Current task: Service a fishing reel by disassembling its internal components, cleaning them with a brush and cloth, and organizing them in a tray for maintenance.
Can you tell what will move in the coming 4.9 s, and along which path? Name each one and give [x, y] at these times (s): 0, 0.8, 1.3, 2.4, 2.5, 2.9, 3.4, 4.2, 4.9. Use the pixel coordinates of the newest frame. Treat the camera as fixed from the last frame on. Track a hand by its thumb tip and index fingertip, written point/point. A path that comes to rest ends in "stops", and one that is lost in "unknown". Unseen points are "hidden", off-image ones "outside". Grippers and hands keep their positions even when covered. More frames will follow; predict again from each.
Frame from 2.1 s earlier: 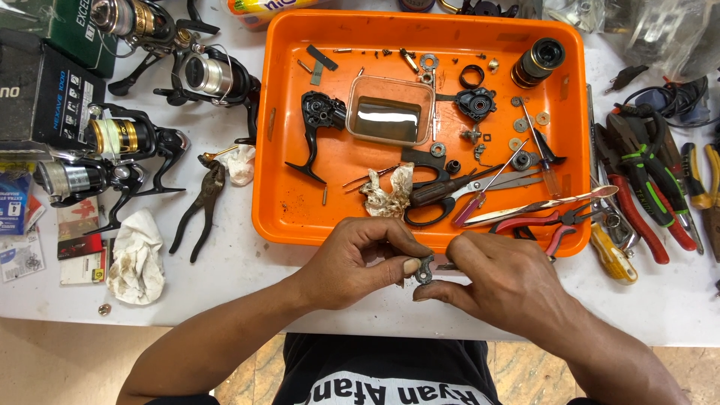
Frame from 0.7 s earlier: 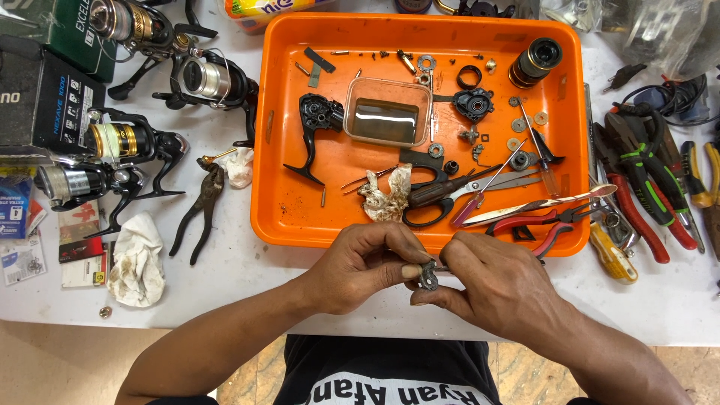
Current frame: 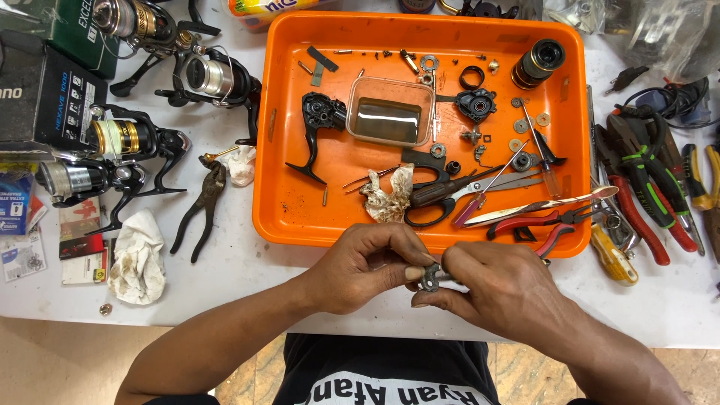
small grey metal reel part: [431, 277] [431, 270] [420, 246] [424, 248] [422, 246] [424, 250] [431, 254] [434, 259] [429, 265]
yellow and black utility knife: [446, 276] [445, 269] [434, 253] [438, 251] [436, 250] [440, 238] [477, 265] [477, 257] [443, 276]
left hand: [418, 274]/[420, 266] [421, 277]/[424, 260] [415, 254]/[415, 235] [418, 254]/[415, 239] [417, 255]/[416, 236] [419, 260]/[414, 230] [423, 267]/[419, 232] [423, 268]/[437, 262] [418, 269]/[420, 268]
right hand: [418, 303]/[463, 280] [419, 298]/[457, 272] [426, 259]/[424, 210] [434, 251]/[421, 212] [431, 254]/[421, 209] [444, 242]/[429, 210] [441, 258]/[443, 243] [447, 259]/[442, 234] [438, 286]/[428, 227]

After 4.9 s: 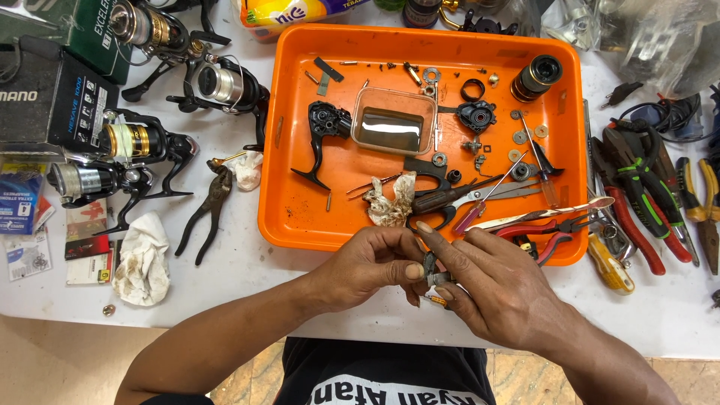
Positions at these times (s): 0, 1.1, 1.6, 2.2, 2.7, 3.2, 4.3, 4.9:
left hand: [419, 271]/[421, 271] [416, 267]/[411, 270] [418, 271]/[414, 271] [424, 276]/[427, 270] [426, 277]/[425, 269] [428, 278]/[433, 267] [434, 280]/[433, 268] [426, 271]/[429, 258]
right hand: [439, 288]/[429, 231] [432, 281]/[427, 244] [435, 286]/[427, 245] [440, 281]/[427, 230] [439, 283]/[429, 226] [448, 283]/[425, 232] [448, 281]/[426, 237] [444, 280]/[432, 229]

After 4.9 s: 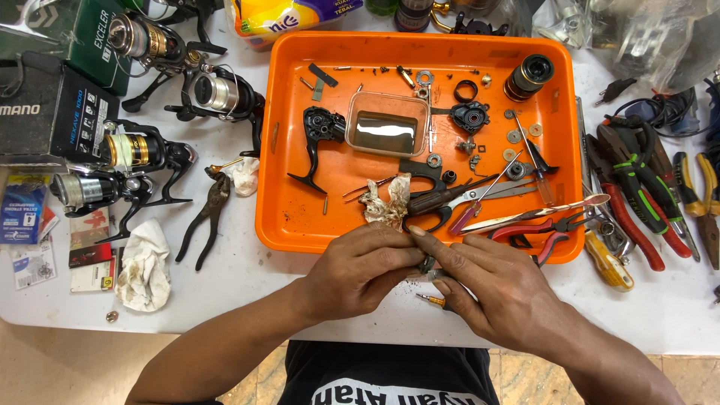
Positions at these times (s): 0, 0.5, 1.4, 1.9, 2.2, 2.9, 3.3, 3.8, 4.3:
yellow and black utility knife: [439, 273] hidden hidden [452, 263] [442, 268] [440, 266] [438, 268] [437, 260] [439, 269]
right hand: [436, 280]/[423, 231] [440, 272]/[420, 235] [439, 275]/[419, 238] [448, 271]/[432, 217] [432, 272]/[427, 228] [437, 268]/[424, 230] [431, 272]/[424, 223] [432, 266]/[426, 221] [434, 274]/[429, 226]

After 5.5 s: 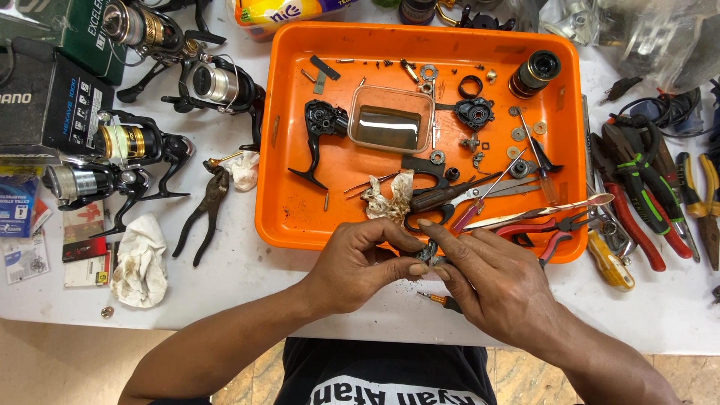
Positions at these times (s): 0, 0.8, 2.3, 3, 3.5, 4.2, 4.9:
small grey metal reel part: [428, 254] [428, 254] [431, 262] [432, 267] [432, 272] stops
yellow and black utility knife: [440, 261] [444, 263] [442, 265] [444, 274] stops
left hand: [421, 269]/[419, 252] [421, 271]/[419, 250] [423, 274]/[421, 258] [422, 275]/[424, 261] [424, 281]/[423, 269] [420, 273]/[420, 259] [417, 278]/[404, 258]
right hand: [437, 266]/[429, 221] [439, 272]/[430, 225] [444, 275]/[424, 235] [445, 286]/[424, 239] [446, 283]/[417, 243] [442, 288]/[423, 237] [448, 283]/[420, 246]

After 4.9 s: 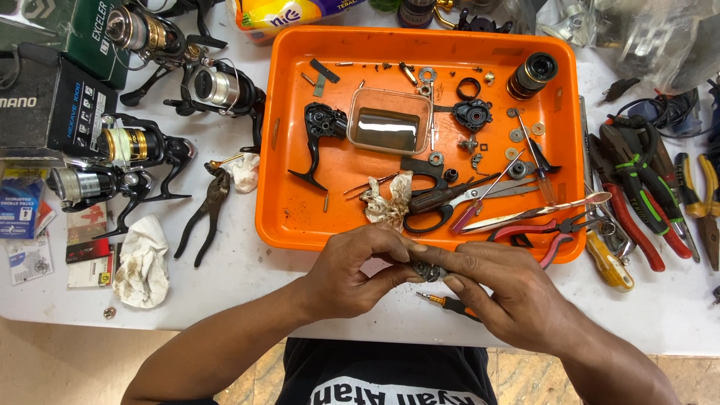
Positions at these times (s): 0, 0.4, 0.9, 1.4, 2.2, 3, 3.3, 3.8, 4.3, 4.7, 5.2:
left hand: [415, 278]/[403, 258] [414, 273]/[398, 254] [413, 277]/[398, 252] [413, 277]/[398, 250] [415, 276]/[397, 247] [421, 270]/[431, 243] [421, 271]/[429, 235] [422, 274]/[433, 237] [424, 275]/[434, 238] [425, 279]/[437, 242] [426, 278]/[438, 243]
right hand: [446, 282]/[418, 246] [445, 286]/[418, 244] [448, 284]/[417, 246] [445, 282]/[416, 249] [444, 279]/[420, 243] [446, 278]/[440, 236] [436, 277]/[435, 236] [434, 280]/[439, 245] [429, 279]/[438, 246] [431, 278]/[446, 266] [436, 270]/[435, 248]

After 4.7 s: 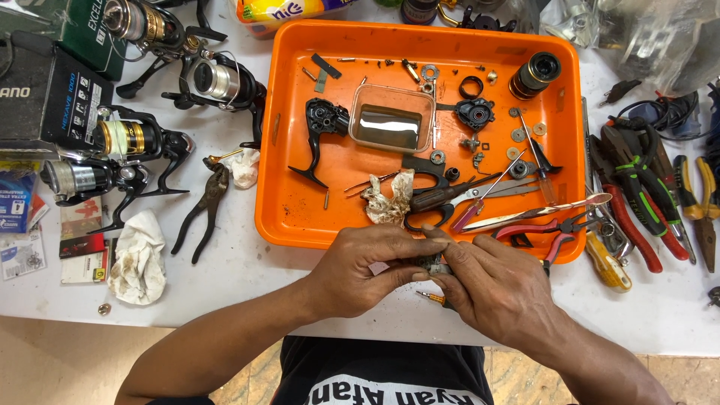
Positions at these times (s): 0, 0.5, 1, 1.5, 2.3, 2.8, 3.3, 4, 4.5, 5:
yellow and black utility knife: [442, 270] [443, 265] [443, 274] [442, 277] [442, 280] [444, 278] [446, 276] [467, 272] [450, 272] [442, 278]
left hand: [427, 277]/[441, 240] [428, 276]/[441, 241] [426, 281]/[438, 245] [427, 283]/[437, 252] [428, 288]/[440, 254] [432, 292]/[446, 251] [426, 288]/[435, 232] [424, 272]/[432, 258] stops
right hand: [433, 275]/[448, 264] [438, 268]/[437, 246] [435, 280]/[444, 263] [436, 284]/[435, 259] [438, 290]/[436, 267] [444, 279]/[431, 246] [441, 282]/[429, 246] [445, 272]/[445, 256] [449, 275]/[439, 229] [440, 282]/[430, 235]

